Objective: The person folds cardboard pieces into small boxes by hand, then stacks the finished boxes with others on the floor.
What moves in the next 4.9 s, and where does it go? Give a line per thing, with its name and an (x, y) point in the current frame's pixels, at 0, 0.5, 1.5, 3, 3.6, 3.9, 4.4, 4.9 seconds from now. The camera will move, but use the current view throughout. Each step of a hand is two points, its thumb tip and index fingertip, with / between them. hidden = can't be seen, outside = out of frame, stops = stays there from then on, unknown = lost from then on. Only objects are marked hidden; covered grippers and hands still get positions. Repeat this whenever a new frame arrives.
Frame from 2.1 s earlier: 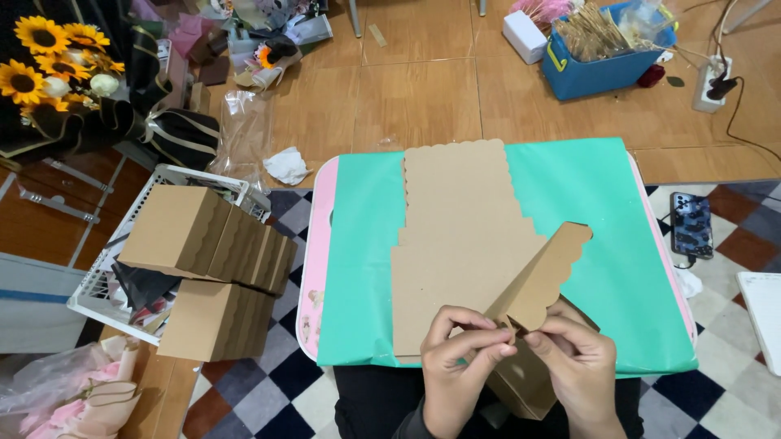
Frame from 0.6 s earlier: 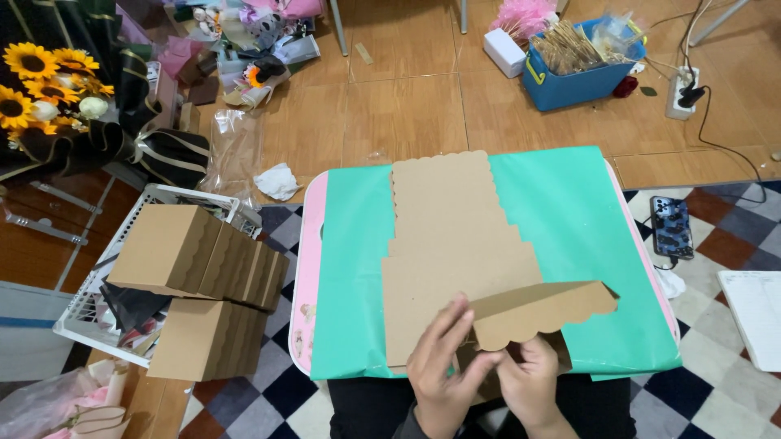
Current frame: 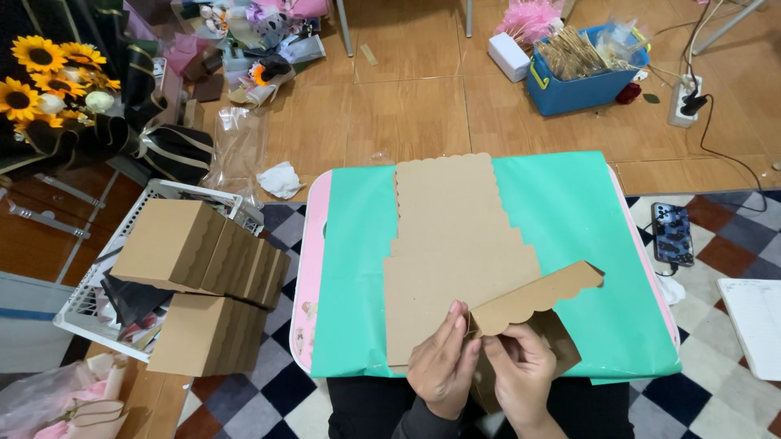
brown cardboard box with scalloped lid: (530, 327) (532, 321) (545, 346) (493, 338) (490, 335) (499, 319) (473, 332) (479, 332)
left hand: (477, 336)/(462, 318) (489, 333)/(466, 312) (480, 322)/(475, 337) (414, 290)/(433, 279) (425, 290)/(449, 268) (522, 359)/(509, 352) (496, 341)/(498, 350) (514, 349)/(511, 359)
right hand: (485, 336)/(488, 329) (487, 329)/(489, 330) (497, 324)/(505, 312) (551, 322)/(571, 289) (561, 318)/(556, 302) (573, 319)/(593, 304) (535, 350)/(545, 348) (548, 347)/(552, 342)

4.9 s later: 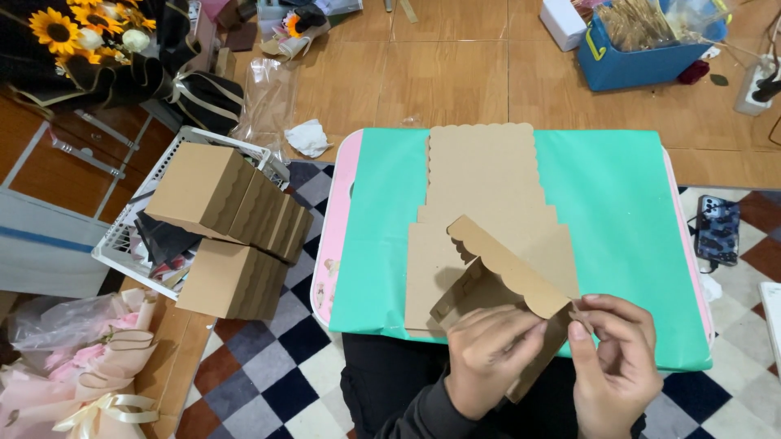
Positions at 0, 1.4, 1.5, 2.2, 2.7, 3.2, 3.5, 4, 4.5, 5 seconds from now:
brown cardboard box with scalloped lid: (506, 299) (529, 305) (530, 312) (543, 295) (546, 306) (528, 303) (526, 302) (529, 290) (527, 285) (508, 292)
left hand: (543, 318)/(539, 327) (585, 328)/(583, 329) (583, 329)/(582, 331) (606, 321)/(601, 308) (613, 316)/(618, 303) (604, 302)/(605, 288) (588, 290)/(587, 278) (444, 307)/(439, 300) (480, 267)/(464, 230) (452, 286)/(433, 234)
right hand: (577, 321)/(581, 316) (610, 334)/(610, 328) (618, 338)/(618, 331) (616, 326)/(629, 320) (644, 320)/(649, 293) (614, 307)/(624, 281) (612, 298)/(616, 279) (607, 278)/(606, 259) (611, 260)/(609, 228) (580, 301)/(588, 237)

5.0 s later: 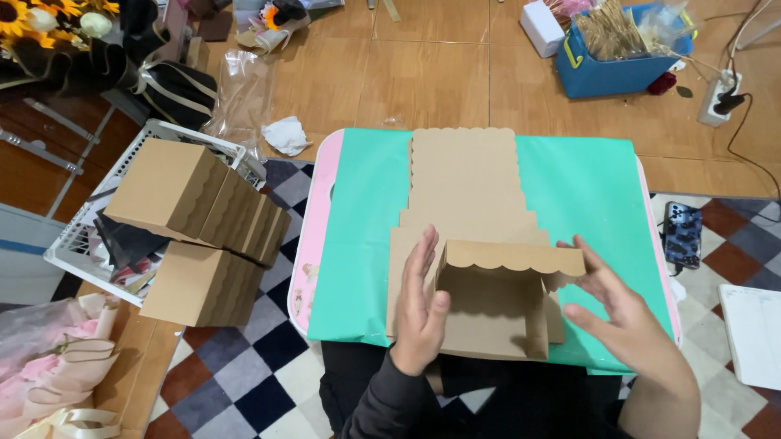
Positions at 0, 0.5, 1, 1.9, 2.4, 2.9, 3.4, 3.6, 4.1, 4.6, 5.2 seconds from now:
brown cardboard box with scalloped lid: (498, 298) (498, 299) (501, 297) (512, 310) (515, 303) (514, 313) (508, 322) (507, 320) (513, 317) (504, 306) (498, 305)
left hand: (443, 293)/(424, 238) (437, 250)/(460, 240) (444, 251)/(451, 243) (485, 277)/(448, 233) (446, 270)/(446, 227) (450, 287)/(468, 276) (439, 299)/(464, 284) (447, 302)/(461, 271) (462, 376)/(418, 297) (465, 333)/(427, 283) (446, 327)/(445, 318)
right hand: (567, 305)/(575, 241) (563, 259)/(543, 234) (566, 255)/(558, 249) (581, 282)/(603, 248) (588, 266)/(597, 235) (569, 308)/(560, 279) (560, 321)/(554, 294) (554, 324)/(553, 293) (556, 365)/(579, 319) (563, 341)/(550, 327) (566, 340)/(546, 327)

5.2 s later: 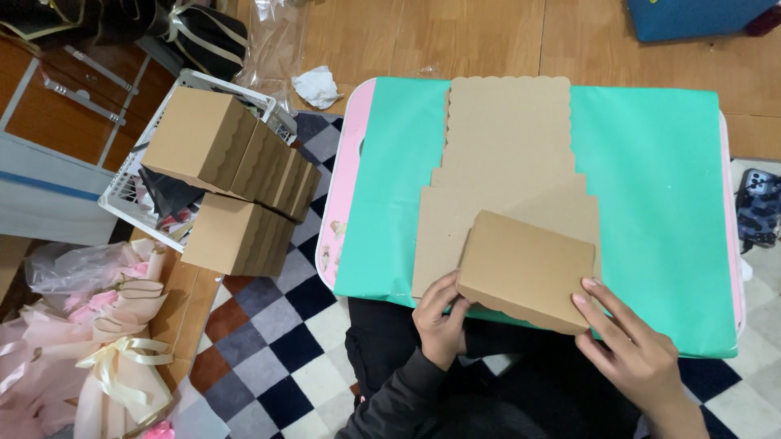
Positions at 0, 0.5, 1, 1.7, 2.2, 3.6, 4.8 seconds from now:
brown cardboard box with scalloped lid: (526, 272) (527, 269) (530, 270) (535, 271) (519, 285) (556, 301) (258, 248)
left hand: (469, 291)/(468, 282) (466, 289)/(454, 284) (465, 287)/(461, 286) (479, 277)/(469, 264) (482, 253)/(468, 242) (524, 348)/(512, 255) (219, 290)/(206, 277)
right hand: (599, 313)/(578, 298) (586, 315)/(576, 299) (589, 315)/(581, 302) (597, 320)/(603, 297) (577, 327)/(582, 294) (579, 374)/(680, 275) (486, 298)/(490, 278)

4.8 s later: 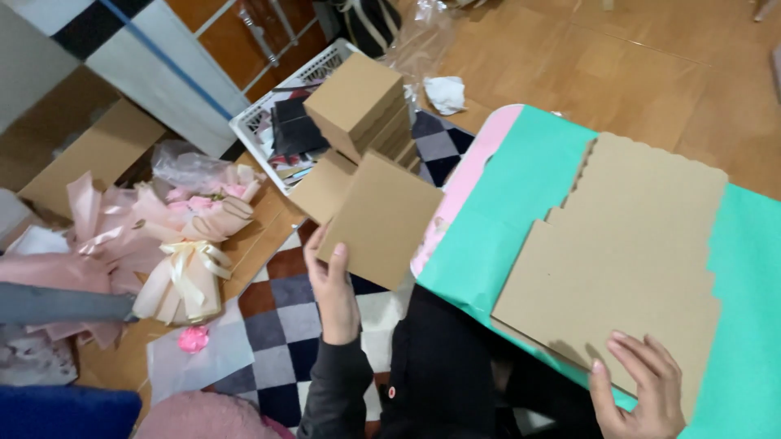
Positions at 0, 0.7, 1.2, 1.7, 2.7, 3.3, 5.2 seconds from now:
brown cardboard box with scalloped lid: (378, 219) (304, 189) (314, 181) (311, 180) (316, 175) (314, 177) (327, 182)
left hand: (341, 246)/(327, 228) (244, 195)/(259, 190) (256, 179)/(266, 179) (231, 188)/(257, 175) (255, 196)/(283, 196) (254, 208)/(278, 201) (310, 72)/(343, 110)
right hand: (597, 361)/(616, 344) (437, 304)/(429, 297) (385, 286)/(376, 271) (364, 196)/(378, 206) (351, 155)/(345, 186) (352, 161)/(351, 187) (434, 114)/(428, 137)

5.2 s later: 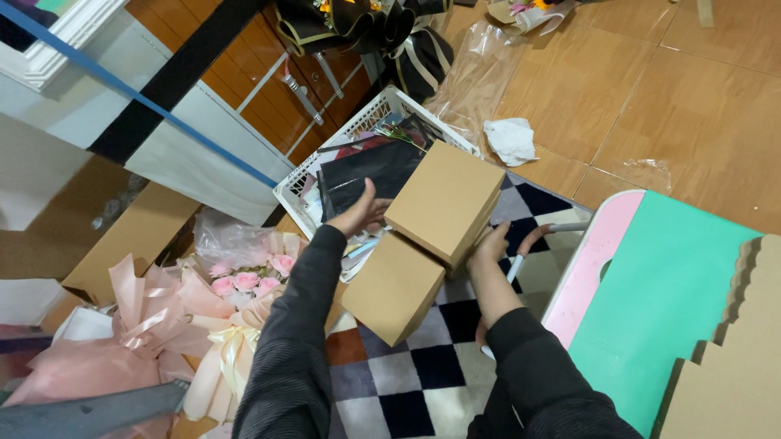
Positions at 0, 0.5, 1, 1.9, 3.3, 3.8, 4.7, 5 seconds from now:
flat scalloped cardboard sheet: (738, 372) (738, 372) (738, 372) (738, 372) (763, 407) (779, 407) outside (778, 393)
left hand: (370, 174)/(399, 198) (415, 176)/(409, 187) (409, 181)/(409, 191) outside outside outside outside outside
right hand: (505, 211)/(492, 226) (491, 216)/(475, 228) (490, 222)/(476, 231) (713, 397)/(717, 371) outside outside outside outside

